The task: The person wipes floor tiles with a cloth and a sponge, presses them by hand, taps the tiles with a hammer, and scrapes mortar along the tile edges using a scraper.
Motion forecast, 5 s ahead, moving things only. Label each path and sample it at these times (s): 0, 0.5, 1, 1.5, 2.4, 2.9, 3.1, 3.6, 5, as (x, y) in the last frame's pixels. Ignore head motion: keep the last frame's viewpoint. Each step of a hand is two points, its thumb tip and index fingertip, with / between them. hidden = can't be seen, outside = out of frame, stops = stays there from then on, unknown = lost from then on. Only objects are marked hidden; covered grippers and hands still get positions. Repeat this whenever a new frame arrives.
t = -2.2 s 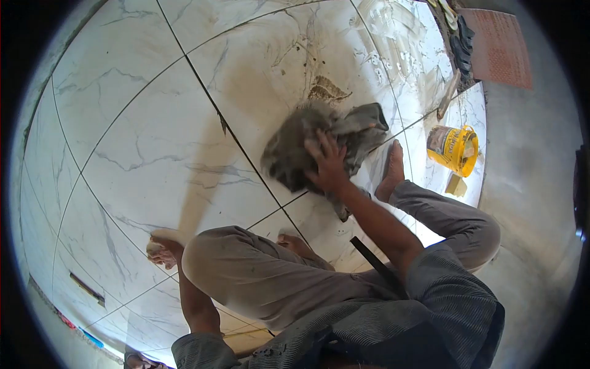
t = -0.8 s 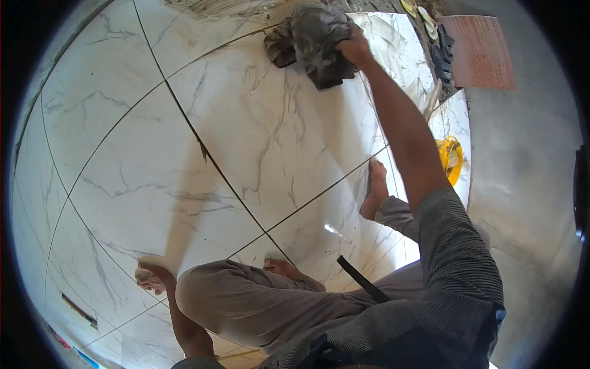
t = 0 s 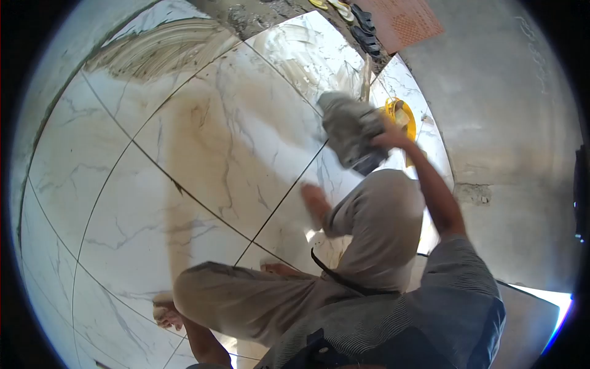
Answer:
grey cloth rag: (352, 132) (334, 128) (337, 108) (344, 192) stops
left hand: (154, 296)/(152, 310) (155, 303)/(154, 302) (162, 288)/(153, 283) (183, 279)/(173, 273) (188, 278)/(177, 272) (184, 269)/(173, 262) (186, 267)/(175, 262) (188, 264)/(176, 257) (203, 284)/(181, 277)
right hand: (368, 138)/(370, 108) (331, 121)/(343, 109) (341, 91)/(349, 87) (344, 170)/(344, 165) (320, 102)/(325, 89) (333, 82)/(342, 73) (335, 83)/(346, 77) (335, 87)/(346, 80) (228, 141)/(215, 119)

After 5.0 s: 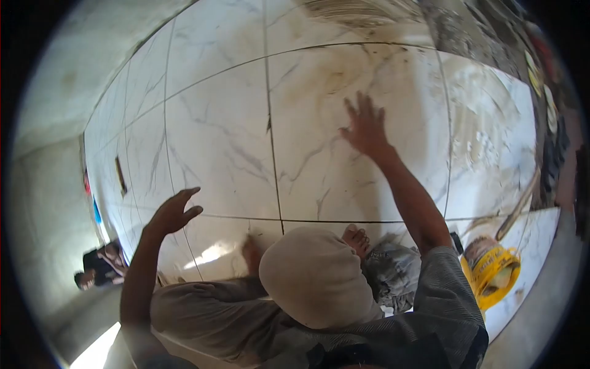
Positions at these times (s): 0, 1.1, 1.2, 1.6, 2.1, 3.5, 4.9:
wooden-handled hammer: (121, 176) (121, 176) (121, 176) (121, 176) (121, 176) (121, 176) (108, 112)
left hand: (199, 206)/(195, 186) (288, 127)/(294, 90) (287, 124)/(293, 90) (239, 113)/(236, 83) (211, 155)/(214, 132) (148, 195)/(142, 195) (149, 196)/(143, 196)

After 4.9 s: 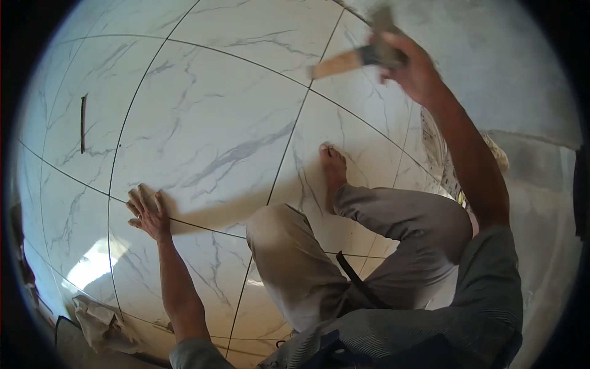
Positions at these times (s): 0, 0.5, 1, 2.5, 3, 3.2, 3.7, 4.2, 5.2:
wooden-handled hammer: (361, 57) (475, 222) (466, 131) (485, 48) (498, 68) (507, 91) (470, 139) (453, 104) (435, 129)
left hand: (158, 191)/(138, 184) (157, 188)/(138, 181) (202, 162)/(166, 152) (151, 45)/(141, 82) outside/(147, 37) outside outside outside (383, 89)/(397, 96)
right hand: (389, 38)/(371, 32) (474, 215)/(469, 213) (481, 131)/(479, 133) (486, 56)/(480, 58) (500, 78)/(493, 81) (506, 101)/(498, 105) (468, 147)/(461, 154) (467, 114)/(457, 124) (440, 143)/(434, 147)

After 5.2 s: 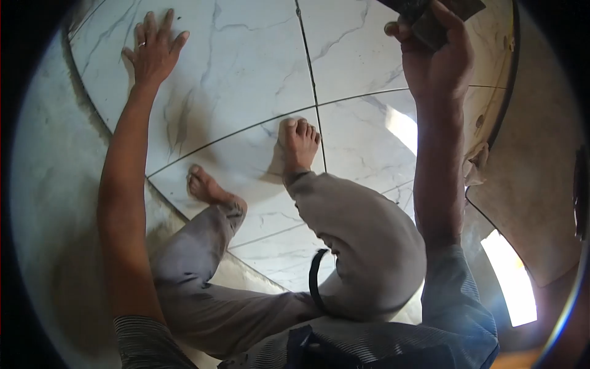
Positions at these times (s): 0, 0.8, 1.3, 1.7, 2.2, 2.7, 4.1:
wooden-handled hammer: (419, 14) hidden hidden hidden outside (241, 71) outside
left hand: (188, 33)/(173, 8) (186, 37)/(168, 10) (188, 55)/(172, 10) stops

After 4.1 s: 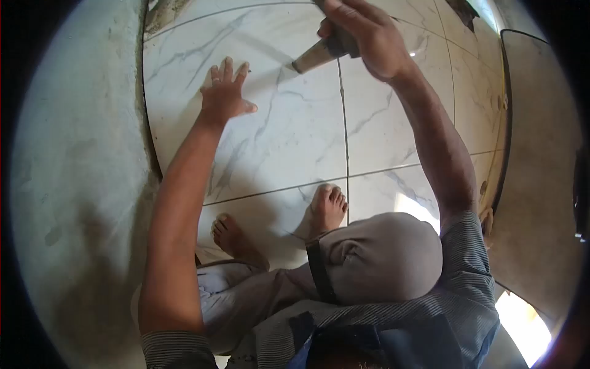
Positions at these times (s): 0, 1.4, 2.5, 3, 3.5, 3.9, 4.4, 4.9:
wooden-handled hammer: (324, 50) (182, 22) (253, 3) (258, 28) (266, 62) (296, 103) (313, 61) (315, 30)
left hand: (250, 106)/(246, 61) (250, 108)/(243, 62) (251, 114)/(261, 83) unknown
right hand: outside/(313, 2) outside outside unknown

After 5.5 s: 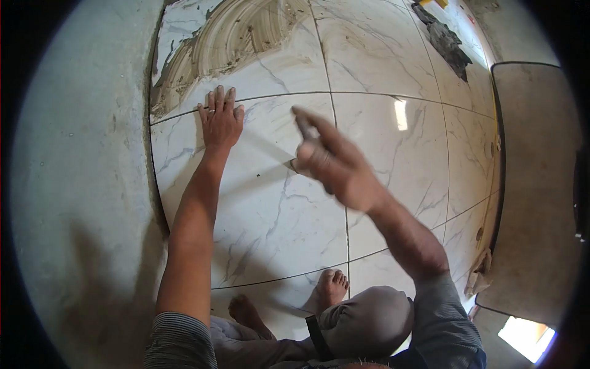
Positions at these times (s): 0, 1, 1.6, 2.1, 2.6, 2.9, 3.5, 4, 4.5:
wooden-handled hammer: (302, 152) (306, 23) (293, 28) (286, 27) (284, 38) (284, 45) (257, 39) (230, 34) (172, 64)
right hand: (303, 138)/(301, 115) outside outside outside outside outside outside outside (164, 11)/(160, 24)

